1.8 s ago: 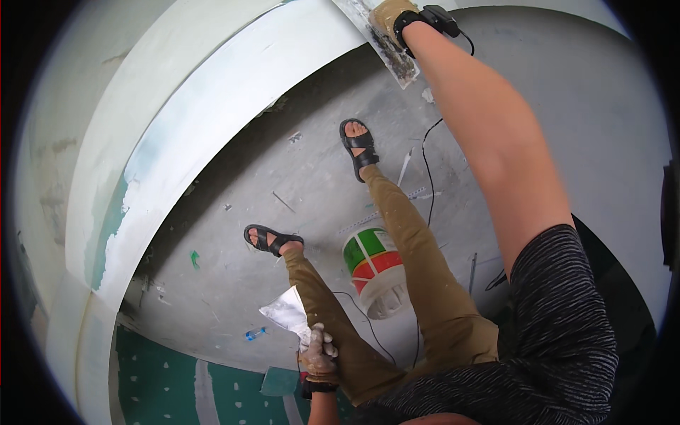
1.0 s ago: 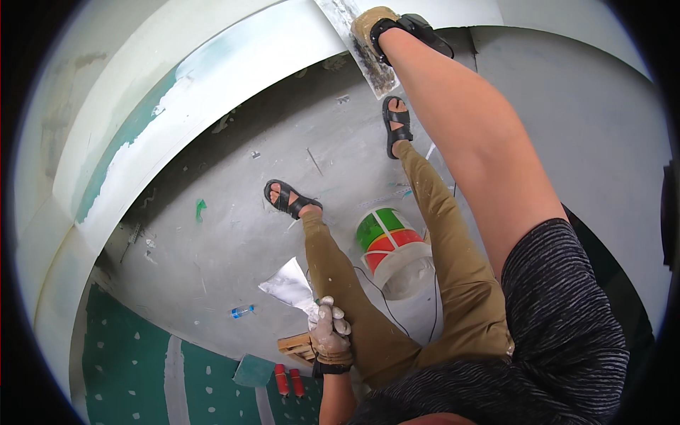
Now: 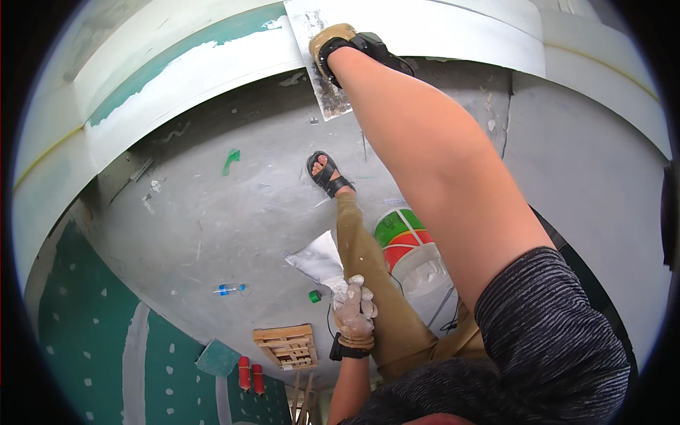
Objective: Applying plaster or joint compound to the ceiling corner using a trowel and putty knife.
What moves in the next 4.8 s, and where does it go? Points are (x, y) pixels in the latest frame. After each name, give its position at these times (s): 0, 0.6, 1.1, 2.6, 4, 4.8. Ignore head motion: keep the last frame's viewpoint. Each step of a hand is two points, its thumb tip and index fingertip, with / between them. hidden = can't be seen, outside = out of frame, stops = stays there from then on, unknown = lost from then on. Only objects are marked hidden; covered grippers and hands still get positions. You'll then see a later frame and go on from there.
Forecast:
rectangular steel plastering trowel: (318, 55) (275, 68) (230, 84) (421, 185) hidden (339, 42)
wide triangular putty knife: (321, 262) (324, 267) (316, 269) (365, 201) (352, 131) (286, 186)
left hand: (354, 284)/(359, 281) (358, 288)/(363, 282) (348, 291)/(356, 284) (363, 233)/(349, 228) (398, 188)/(374, 193) (348, 233)/(323, 238)
right hand: (330, 64)/(325, 52) (278, 65)/(279, 61) (229, 84)/(231, 79) (455, 154)/(447, 140) (459, 51)/(461, 47) (341, 59)/(342, 49)

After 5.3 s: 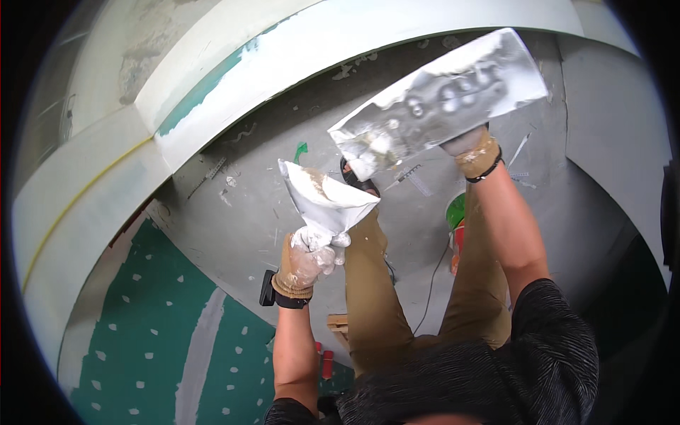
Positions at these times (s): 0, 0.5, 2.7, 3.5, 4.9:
rectangular steel plastering trowel: (441, 103) (389, 211) (198, 147) (201, 151) (282, 96)
wide triangular putty knife: (324, 204) (342, 230) (264, 277) (266, 274) (269, 269)
left hand: (333, 243)/(340, 237) (335, 269)/(347, 274) (268, 296)/(278, 298) (273, 292)/(281, 294) (277, 288)/(287, 290)
right hand: (468, 89)/(435, 82) (394, 179)/(383, 164) (186, 153)/(198, 152) (184, 146)/(201, 149) (257, 86)/(281, 91)

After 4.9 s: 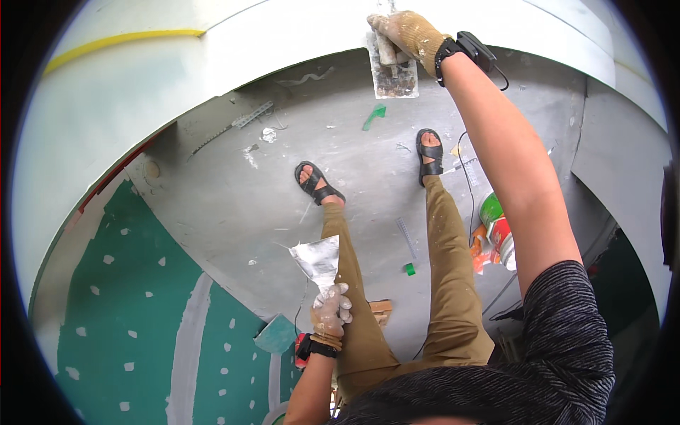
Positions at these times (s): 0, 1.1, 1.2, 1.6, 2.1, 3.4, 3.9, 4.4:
rectangular steel plastering trowel: (391, 45) (472, 49) (479, 51) (543, 76) (367, 83) (247, 90) (240, 88) (257, 80)
wide triangular putty knife: (319, 262) (340, 258) (340, 260) (340, 265) (322, 269) (300, 275) (294, 272) (289, 266)
left hand: (334, 287)/(344, 288) (360, 281)/(366, 281) (361, 281)/(369, 282) (359, 287)/(366, 288) (338, 295)/(347, 293) (313, 300)/(325, 299) (308, 299)/(320, 298) (305, 292)/(318, 292)
right hand: (368, 20)/(385, 39) (466, 20)/(461, 32) (476, 21)/(469, 32) (550, 52)/(548, 62) (364, 99)/(367, 96) (219, 74)/(247, 76) (216, 70)/(234, 92) (229, 71)/(249, 69)

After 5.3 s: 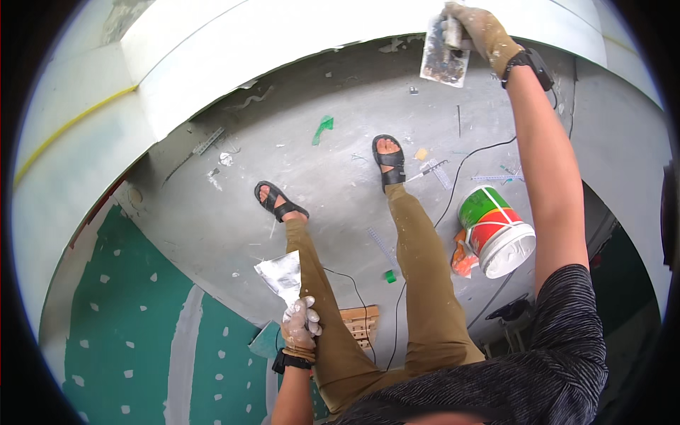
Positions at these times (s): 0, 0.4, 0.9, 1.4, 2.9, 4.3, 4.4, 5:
rectangular steel plastering trowel: (449, 37) (551, 95) (301, 176) (271, 190) (351, 28) (494, 269) (495, 278) outside
wide triangular putty knife: (283, 278) (285, 281) (339, 281) (167, 296) (246, 254) (502, 339) (509, 349) outside
left hand: (301, 300)/(310, 301) (298, 306)/(310, 309) (311, 309)/(326, 322) (172, 324)/(198, 329) (247, 292)/(275, 310) (455, 403)/(434, 377) (450, 411)/(435, 385) unknown
right hand: (452, 13)/(450, 17) (564, 75)/(549, 81) (390, 171)/(358, 211) (285, 190)/(279, 187) (360, 37)/(363, 37) (499, 285)/(493, 263) (497, 295)/(491, 273) outside

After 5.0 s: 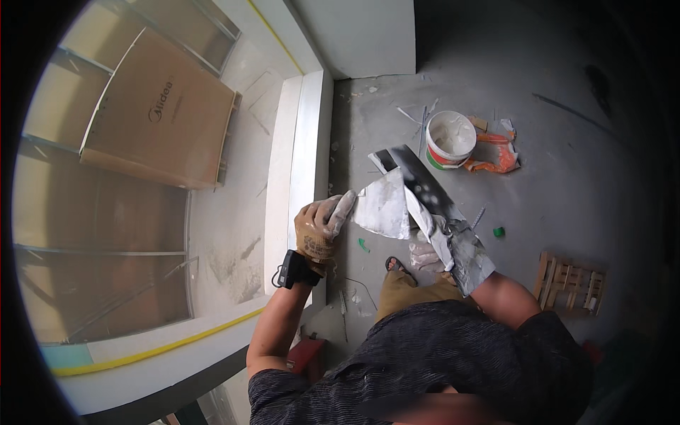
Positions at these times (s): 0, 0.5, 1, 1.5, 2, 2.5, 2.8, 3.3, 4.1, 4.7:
rectangular steel plastering trowel: (438, 218) (553, 155) (550, 142) (551, 103) (492, 155) (460, 123) (465, 113) (493, 109) (517, 121) (566, 208)
wide triangular putty knife: (379, 207) (414, 174) (545, 151) (526, 147) (448, 43) (444, 65) (460, 77) (463, 71) (446, 95) (525, 113)
left hand: (338, 215)/(350, 192) (419, 214)/(425, 217) (529, 173)/(525, 183) (499, 148)/(498, 162) (429, 56)/(435, 69) (437, 85)/(436, 89) (456, 93)/(453, 100) (461, 82)/(458, 91) (424, 102)/(428, 113) (504, 107)/(497, 125)
right hand: (437, 201)/(423, 219) (552, 177)/(535, 166) (548, 153)/(549, 135) (557, 101)/(541, 92) (499, 156)/(503, 161) (471, 118)/(482, 121) (473, 107)/(480, 108) (497, 106)/(489, 105) (499, 102)/(526, 103) (563, 177)/(565, 177)

